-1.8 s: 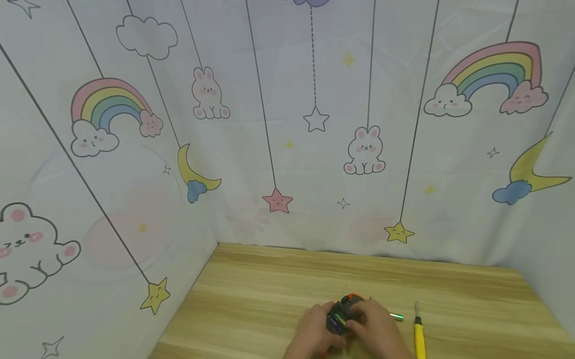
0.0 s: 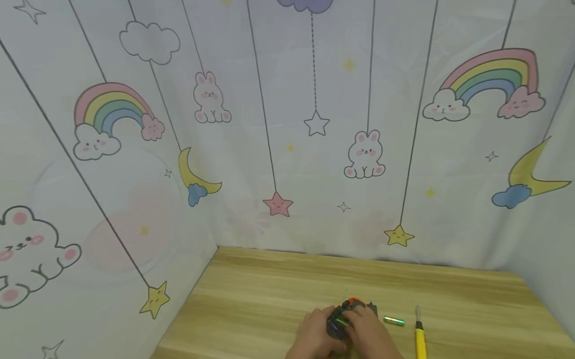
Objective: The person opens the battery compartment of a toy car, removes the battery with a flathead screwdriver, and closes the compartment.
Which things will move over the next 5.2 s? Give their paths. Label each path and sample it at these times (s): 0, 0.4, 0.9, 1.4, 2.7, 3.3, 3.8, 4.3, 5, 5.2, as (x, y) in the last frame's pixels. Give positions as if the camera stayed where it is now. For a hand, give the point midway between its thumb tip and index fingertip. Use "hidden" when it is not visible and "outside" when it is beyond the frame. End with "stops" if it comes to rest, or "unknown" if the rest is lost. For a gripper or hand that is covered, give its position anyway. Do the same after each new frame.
green battery: (341, 321) (350, 314) (354, 314) (356, 314) (383, 319) (387, 327) (388, 328) (390, 328) stops
right hand: (338, 320) (348, 313) (353, 312) (351, 314) (377, 316) (382, 325) (383, 325) (386, 324) (382, 317) (379, 316)

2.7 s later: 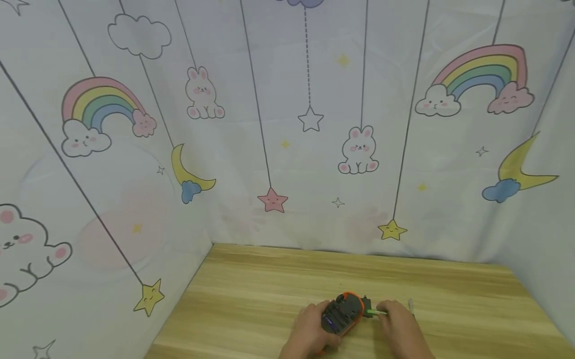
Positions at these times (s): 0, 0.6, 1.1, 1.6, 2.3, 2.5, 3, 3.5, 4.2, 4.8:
green battery: (376, 312) (380, 320) (381, 320) (382, 320) (386, 323) stops
right hand: (371, 310) (375, 318) (377, 318) (379, 317) (375, 310) (372, 309) (356, 309) (333, 320) (330, 320) (329, 315)

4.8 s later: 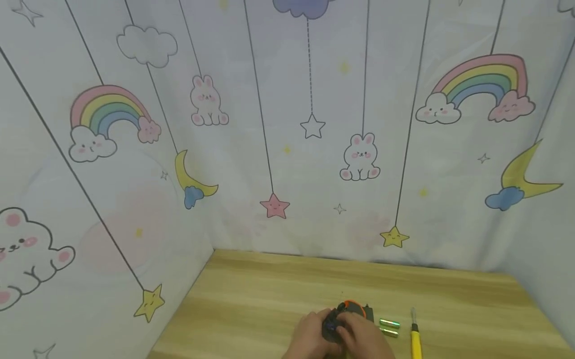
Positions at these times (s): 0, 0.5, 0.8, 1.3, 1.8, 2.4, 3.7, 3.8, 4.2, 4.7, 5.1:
dark blue battery: (331, 328) (331, 328) (330, 328) (331, 328) (331, 326) (334, 325) (350, 321) (351, 323) (360, 323) (374, 329) (378, 334)
right hand: (331, 322) (331, 327) (327, 332) (327, 330) (329, 329) (333, 326) (348, 320) (349, 321) (357, 323) (371, 328) (377, 332)

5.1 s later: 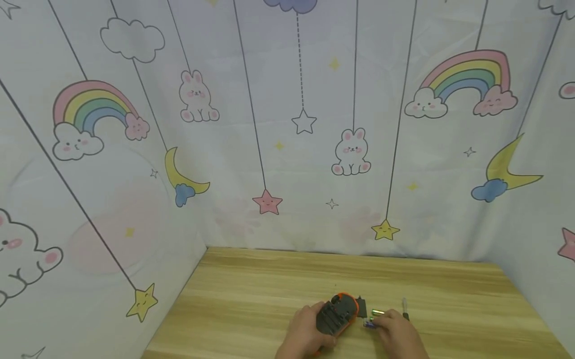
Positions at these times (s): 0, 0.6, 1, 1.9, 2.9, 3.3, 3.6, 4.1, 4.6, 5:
right hand: (369, 323) (370, 327) (371, 327) (352, 310) (336, 314) (335, 313) stops

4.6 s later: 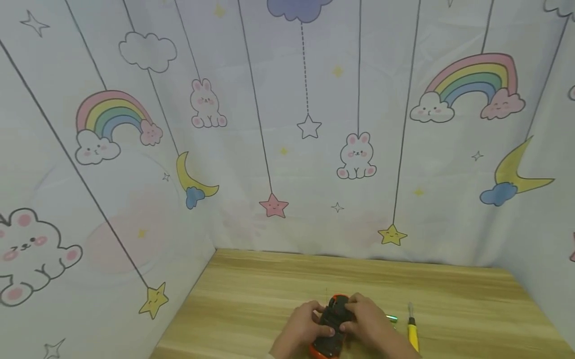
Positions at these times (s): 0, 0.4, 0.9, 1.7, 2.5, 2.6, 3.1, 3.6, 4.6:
black battery cover: hidden hidden (359, 309) (358, 308) (358, 306) (358, 307) (360, 308) (364, 299) (339, 311)
right hand: (338, 314) (336, 314) (346, 300) (349, 305) (349, 303) (350, 302) (351, 301) (353, 291) (332, 299)

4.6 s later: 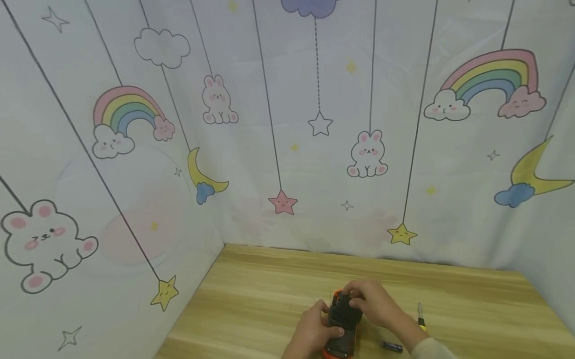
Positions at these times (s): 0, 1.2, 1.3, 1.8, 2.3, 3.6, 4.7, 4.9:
black battery cover: (348, 309) (342, 319) stops
right hand: (341, 297) (330, 308) (330, 308) (331, 307) (333, 307) stops

